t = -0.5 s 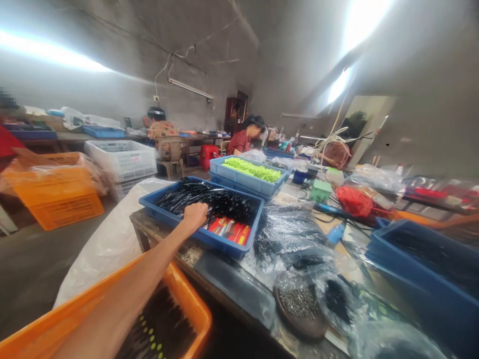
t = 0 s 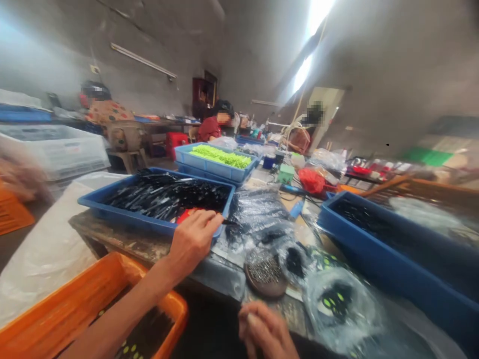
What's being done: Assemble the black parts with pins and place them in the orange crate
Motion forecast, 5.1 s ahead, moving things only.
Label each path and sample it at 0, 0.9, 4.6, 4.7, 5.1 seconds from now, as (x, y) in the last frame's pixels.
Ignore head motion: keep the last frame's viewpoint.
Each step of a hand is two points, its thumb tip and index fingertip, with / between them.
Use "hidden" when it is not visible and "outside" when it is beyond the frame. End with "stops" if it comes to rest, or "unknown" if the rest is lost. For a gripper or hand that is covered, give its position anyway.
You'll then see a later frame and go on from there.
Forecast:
long black plastic arm: (226, 221) (270, 301) hidden (276, 283) (263, 286)
long black plastic arm: hidden hidden (457, 252) (415, 277) (278, 310)
left hand: (214, 223)/(222, 219) (264, 290)/(266, 278) unknown
right hand: (249, 314)/(237, 322) (280, 321)/(268, 325) (444, 247)/(438, 247) (392, 272)/(393, 270) (284, 334)/(277, 315)

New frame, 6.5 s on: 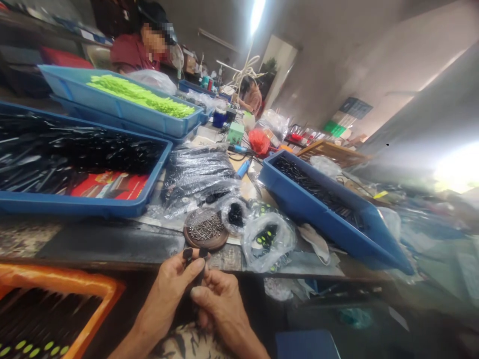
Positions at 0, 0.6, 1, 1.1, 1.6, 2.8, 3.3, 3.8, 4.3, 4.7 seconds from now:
long black plastic arm: (187, 257) (186, 258) (187, 257) (187, 257) (188, 257) (195, 260) (200, 268) (197, 270) (205, 282) (209, 288)
long black plastic arm: (201, 266) (201, 263) (202, 263) (202, 263) (204, 261) (209, 265) (212, 277) (210, 282) (212, 291) (212, 291)
small black washer: hidden hidden hidden hidden hidden (213, 257) (215, 269) (212, 274) (213, 285) hidden
left hand: (205, 259)/(209, 257) (202, 258)/(202, 270) (204, 259)/(204, 274) (205, 260)/(203, 274) (205, 258)/(205, 269) (210, 262)/(208, 280) (216, 273)/(210, 291) (210, 276)/(207, 291) (209, 285)/(209, 295) (208, 284)/(217, 293)
right hand: (196, 287)/(199, 301) (239, 221)/(235, 222) (238, 221)/(235, 223) (238, 221)/(235, 222) (234, 217)/(232, 219) (221, 255)/(217, 256) (222, 267)/(217, 269) (215, 270)/(216, 283) (215, 283)/(219, 296) (213, 281)/(218, 294)

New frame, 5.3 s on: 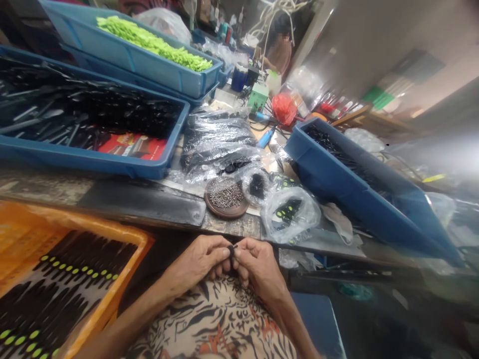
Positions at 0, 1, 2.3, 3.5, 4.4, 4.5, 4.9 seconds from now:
long black plastic arm: (231, 253) (233, 246) (199, 253) (197, 235) (217, 227) (223, 227) (226, 230)
long black plastic arm: (233, 255) (234, 247) (201, 255) hidden hidden hidden hidden
black round-headed hinge handle: hidden hidden hidden hidden (237, 210) (239, 220) (239, 224)
left hand: (234, 249)/(234, 259) (231, 246)/(235, 251) (218, 217)/(208, 225) (208, 223)/(202, 230) (222, 224)/(218, 230) (228, 227)/(224, 233) (233, 229)/(230, 235)
right hand: (233, 248)/(235, 259) (235, 243)/(234, 255) (232, 242)/(232, 256) (207, 168)/(198, 168) (244, 206)/(239, 201) (247, 215)/(242, 210) (247, 220)/(243, 215)

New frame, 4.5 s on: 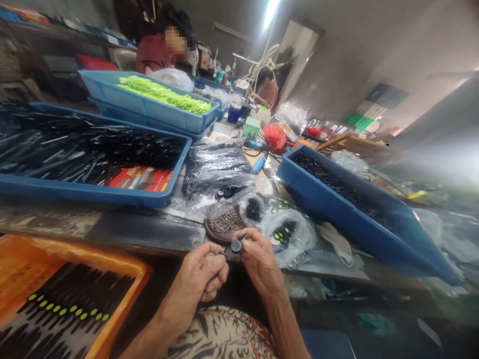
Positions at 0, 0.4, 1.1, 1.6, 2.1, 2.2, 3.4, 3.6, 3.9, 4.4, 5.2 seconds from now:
long black plastic arm: (223, 253) (226, 256) (223, 258) (226, 265) (231, 272) (231, 273) hidden hidden hidden hidden (199, 285)
black round-headed hinge handle: (237, 245) (238, 249) (233, 251) (233, 259) (239, 266) (240, 268) (239, 271) (240, 272) (242, 273) (240, 269) (213, 247)
left hand: (227, 253)/(224, 259) (232, 255)/(230, 261) (230, 257)/(227, 262) (232, 262)/(229, 266) (229, 275)/(232, 278) (230, 277)/(234, 280) (241, 280)/(241, 274) (242, 279)/(239, 274) (246, 277)/(237, 275) (243, 273)/(237, 272) (216, 252)/(211, 251)
right hand: (245, 240)/(240, 235) (245, 246)/(241, 240) (242, 243)/(239, 246) (239, 249)/(239, 256) (245, 263)/(240, 262) (246, 265)/(241, 263) (245, 262)/(242, 262) (246, 261)/(245, 267) (246, 262)/(246, 270) (245, 261)/(242, 265) (227, 242)/(222, 234)

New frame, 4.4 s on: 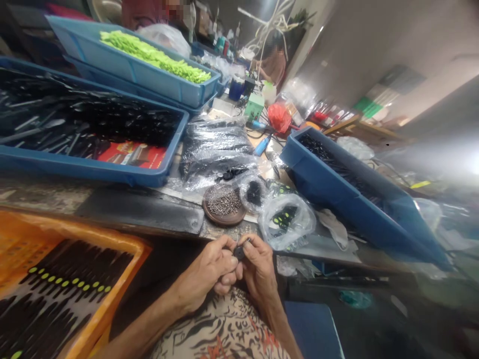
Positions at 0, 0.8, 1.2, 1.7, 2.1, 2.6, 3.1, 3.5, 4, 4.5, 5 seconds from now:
long black plastic arm: hidden (197, 266) (196, 267) (198, 269) (212, 236) (215, 237) (219, 239) (223, 243) (223, 257) (224, 257) (224, 248)
black round-headed hinge handle: (239, 251) (211, 229) (211, 230) (214, 230) (216, 229) (220, 230) (223, 234) (227, 237) (232, 242) (232, 241) (231, 235)
left hand: (243, 256)/(236, 254) (214, 234)/(209, 233) (215, 236)/(210, 235) (217, 236)/(214, 235) (220, 235)/(218, 235) (218, 239)/(223, 235) (223, 242)/(229, 238) (231, 246)/(230, 247) (233, 244)/(229, 249) (232, 245)/(229, 245) (228, 238)/(230, 234)
right hand: (244, 243)/(241, 248) (226, 225)/(221, 217) (228, 225)/(221, 225) (234, 222)/(230, 222) (228, 236)/(219, 231) (230, 237)/(225, 239) (226, 238)/(230, 229) (230, 240)/(232, 244) (237, 233)/(235, 244) (239, 232)/(237, 246) (234, 236)/(233, 240)

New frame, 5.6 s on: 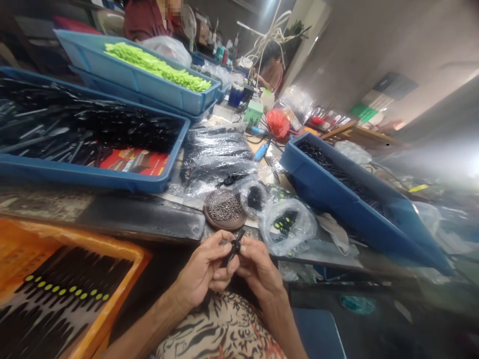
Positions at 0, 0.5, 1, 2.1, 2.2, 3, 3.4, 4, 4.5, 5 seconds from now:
long black plastic arm: (228, 256) (233, 247) (236, 242) (239, 246) (239, 246) (236, 245) (234, 243) stops
small green-faced cap: hidden hidden hidden hidden hidden (275, 230) (249, 237) (238, 238) stops
left hand: (232, 245)/(231, 243) (237, 253)/(237, 240) (240, 247)/(236, 243) (243, 243)/(239, 244) (242, 243)/(239, 244) (240, 243)/(237, 244) (236, 240)/(236, 243) (234, 242)/(234, 241) stops
right hand: (238, 247)/(239, 253) (241, 244)/(244, 249) (257, 238)/(256, 244) (279, 228)/(275, 228) (279, 228)/(275, 229) (278, 231)/(277, 232) (251, 244)/(250, 238) (240, 246)/(240, 237) stops

